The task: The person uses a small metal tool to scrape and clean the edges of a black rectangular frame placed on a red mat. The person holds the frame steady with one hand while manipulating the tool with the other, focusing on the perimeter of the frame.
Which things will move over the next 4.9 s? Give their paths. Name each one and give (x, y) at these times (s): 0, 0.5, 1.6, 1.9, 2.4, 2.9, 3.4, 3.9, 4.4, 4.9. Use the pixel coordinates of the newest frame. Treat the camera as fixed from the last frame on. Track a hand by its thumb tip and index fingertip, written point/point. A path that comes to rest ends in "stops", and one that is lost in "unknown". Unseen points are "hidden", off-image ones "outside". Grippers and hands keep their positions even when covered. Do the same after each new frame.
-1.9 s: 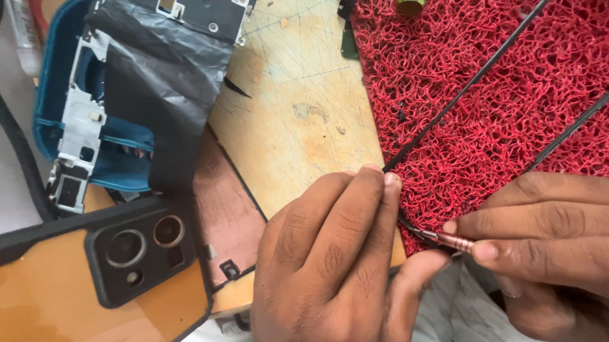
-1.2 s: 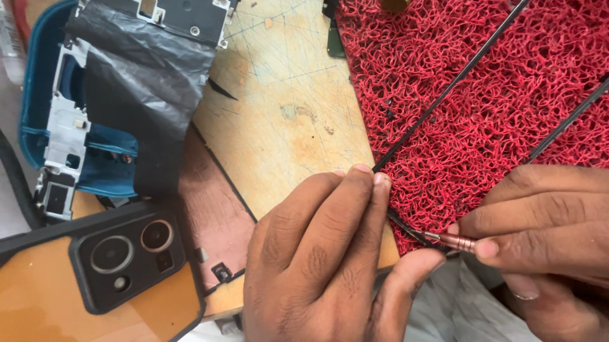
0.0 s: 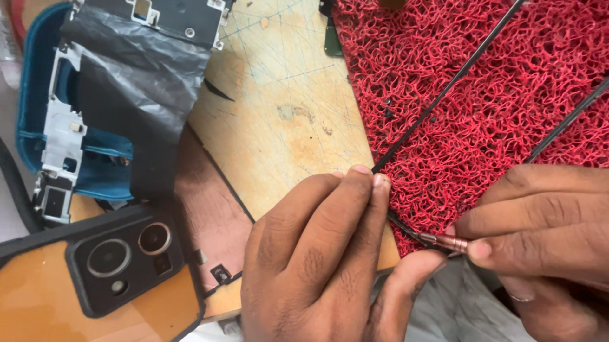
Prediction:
black rectangular phone frame: (509, 103) (506, 104) (522, 102) (520, 106) (516, 104) (507, 108) (524, 120) (578, 114) (561, 322) outside
rose-gold precision screwdriver: (454, 244) (461, 249) (456, 241) (471, 250) (465, 251) (464, 251) (604, 140) outside hidden outside
left hand: (428, 265)/(377, 181) (429, 265)/(373, 183) (434, 265)/(381, 184) (433, 267)/(381, 186) (430, 265)/(374, 183) (423, 265)/(370, 184) (429, 290)/(362, 201) outside/(366, 289) outside outside
right hand: (485, 270)/(478, 254) (504, 278)/(486, 256) (501, 283)/(485, 253) (506, 284)/(490, 262) (512, 280)/(486, 260) (519, 285)/(487, 262) (517, 246)/(525, 227) outside outside outside

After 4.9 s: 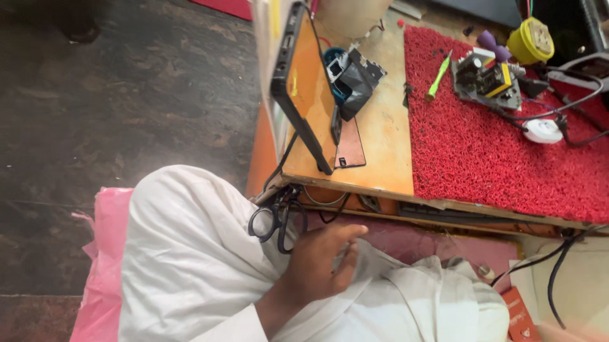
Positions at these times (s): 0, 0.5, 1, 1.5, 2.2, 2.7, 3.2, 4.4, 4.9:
black rectangular phone frame: (446, 254) (402, 284) (434, 273) (429, 246) (508, 177) (432, 160) (447, 165) (486, 153) (498, 151)
rose-gold precision screwdriver: (525, 235) (478, 264) (438, 289) (442, 268) (480, 205) (560, 190) (520, 159) (569, 163) (513, 163)
left hand: (353, 250)/(360, 232) (366, 273)/(379, 269) (365, 283)/(374, 277) (369, 272)/(380, 264) (494, 136)/(480, 113) (468, 105)/(483, 108) (469, 127)/(473, 105) (483, 128)/(481, 92) (472, 131)/(469, 109)
right hand: (453, 311)/(478, 297) (433, 309)/(461, 307) (440, 312)/(460, 322) (456, 282)/(472, 301) (477, 219)/(497, 239) (580, 207)/(572, 217) (527, 186)/(539, 177) (491, 216)/(503, 206) (517, 206)/(523, 193)

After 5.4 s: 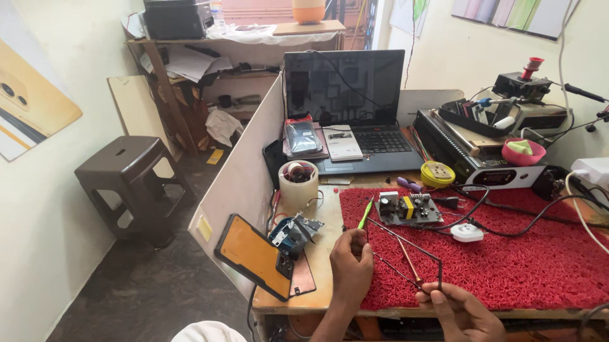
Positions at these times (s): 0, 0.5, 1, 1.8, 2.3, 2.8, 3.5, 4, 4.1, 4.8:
black rectangular phone frame: (403, 256) (406, 259) (418, 256) (392, 256) (383, 255) (384, 256) (386, 259) (382, 261) (381, 261) (387, 266)
rose-gold precision screwdriver: (408, 260) (411, 261) (410, 260) (409, 255) (408, 255) (408, 257) (407, 255) (428, 265) (436, 263) (445, 278)
left hand: (367, 245)/(364, 235) (366, 244)/(366, 233) (367, 242)/(369, 236) (351, 231)/(361, 223) (358, 235)/(359, 224) (360, 238)/(359, 227) (359, 242)/(357, 229) (359, 244)/(356, 228) (361, 245)/(358, 229) (362, 248)/(361, 236)
right hand: (437, 294)/(436, 284) (448, 293)/(443, 285) (453, 289)/(456, 266) (424, 301)/(421, 291) (406, 297)/(406, 286) (408, 295)/(409, 287) (411, 289)/(416, 271) (427, 290)/(429, 280) (438, 291)/(441, 281) (460, 288)/(461, 281)

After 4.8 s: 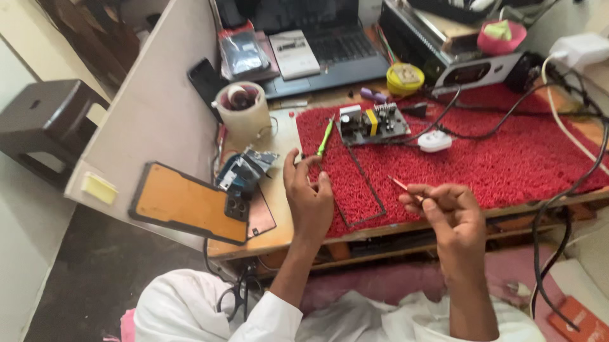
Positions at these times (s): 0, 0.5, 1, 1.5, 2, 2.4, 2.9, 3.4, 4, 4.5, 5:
black rectangular phone frame: (350, 188) (345, 167) (346, 170) (340, 167) (340, 167) stops
rose-gold precision screwdriver: (411, 192) (420, 191) (419, 186) (404, 184) (402, 185) (401, 187) (403, 188) (399, 188) (404, 189) stops
left hand: (322, 173)/(320, 160) (318, 169)/(313, 154) (348, 215)/(343, 204) (347, 210)/(345, 202) (348, 216)/(351, 202) (350, 214)/(352, 202) stops
right hand: (427, 199)/(428, 192) (431, 195)/(440, 186) (414, 187)/(437, 163) (401, 184)/(420, 170) (395, 185)/(416, 170) (394, 187)/(415, 174) (390, 191)/(415, 181) (384, 188)/(410, 178) (390, 187)/(417, 179) stops

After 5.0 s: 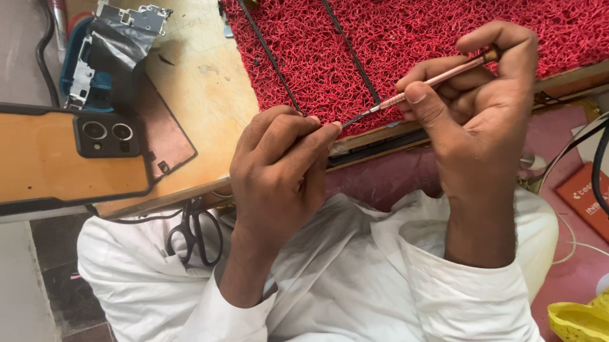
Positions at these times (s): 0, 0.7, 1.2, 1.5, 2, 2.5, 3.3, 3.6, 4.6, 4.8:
rose-gold precision screwdriver: (436, 81) (431, 82) (431, 84) (435, 82) (420, 87) (429, 81) (427, 84) (427, 83) (430, 92) (418, 107)
left hand: (330, 140)/(335, 126) (330, 140)/(335, 125) (329, 140)/(336, 126) (330, 140)/(335, 125) (328, 135)/(323, 100) (317, 140)/(319, 105) (322, 156)/(348, 118) (321, 152)/(343, 119) (325, 157)/(354, 118) (324, 160)/(346, 118)
right hand: (408, 79)/(465, 54) (397, 80)/(458, 54) (398, 77)/(461, 56) (400, 78)/(462, 56) (387, 87)/(444, 60) (396, 82)/(455, 52) (400, 81)/(455, 56) (404, 79)/(455, 51) (404, 91)/(460, 77) (405, 106)/(443, 101)

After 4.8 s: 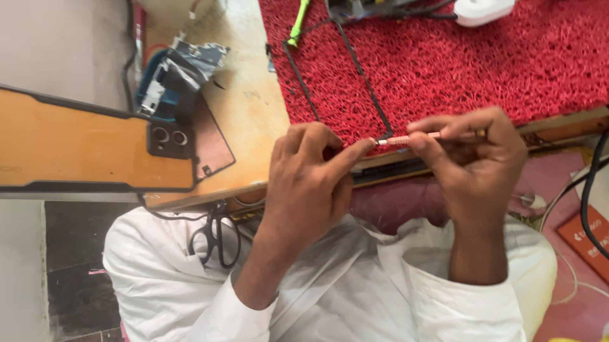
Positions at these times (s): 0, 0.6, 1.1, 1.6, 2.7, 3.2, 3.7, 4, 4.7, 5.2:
rose-gold precision screwdriver: (428, 137) (412, 172) (411, 173) (414, 171) (386, 147) (386, 133) (393, 129) stops
left hand: (347, 175)/(369, 141) (346, 180)/(365, 148) (343, 170)/(354, 141) (341, 170)/(350, 134) (344, 164)/(342, 147) (335, 181)/(339, 167) (342, 175)/(352, 154) (340, 174)/(351, 154) (337, 174)/(349, 153) (334, 170)/(334, 163)
right hand: (418, 136)/(449, 134) (401, 171)/(404, 155) (399, 171)/(400, 155) (402, 167)/(402, 155) (408, 146)/(390, 136) (375, 142)/(367, 130) (385, 143)/(374, 131) (385, 144)/(374, 133) (381, 147)/(367, 135) (386, 145)/(371, 133)

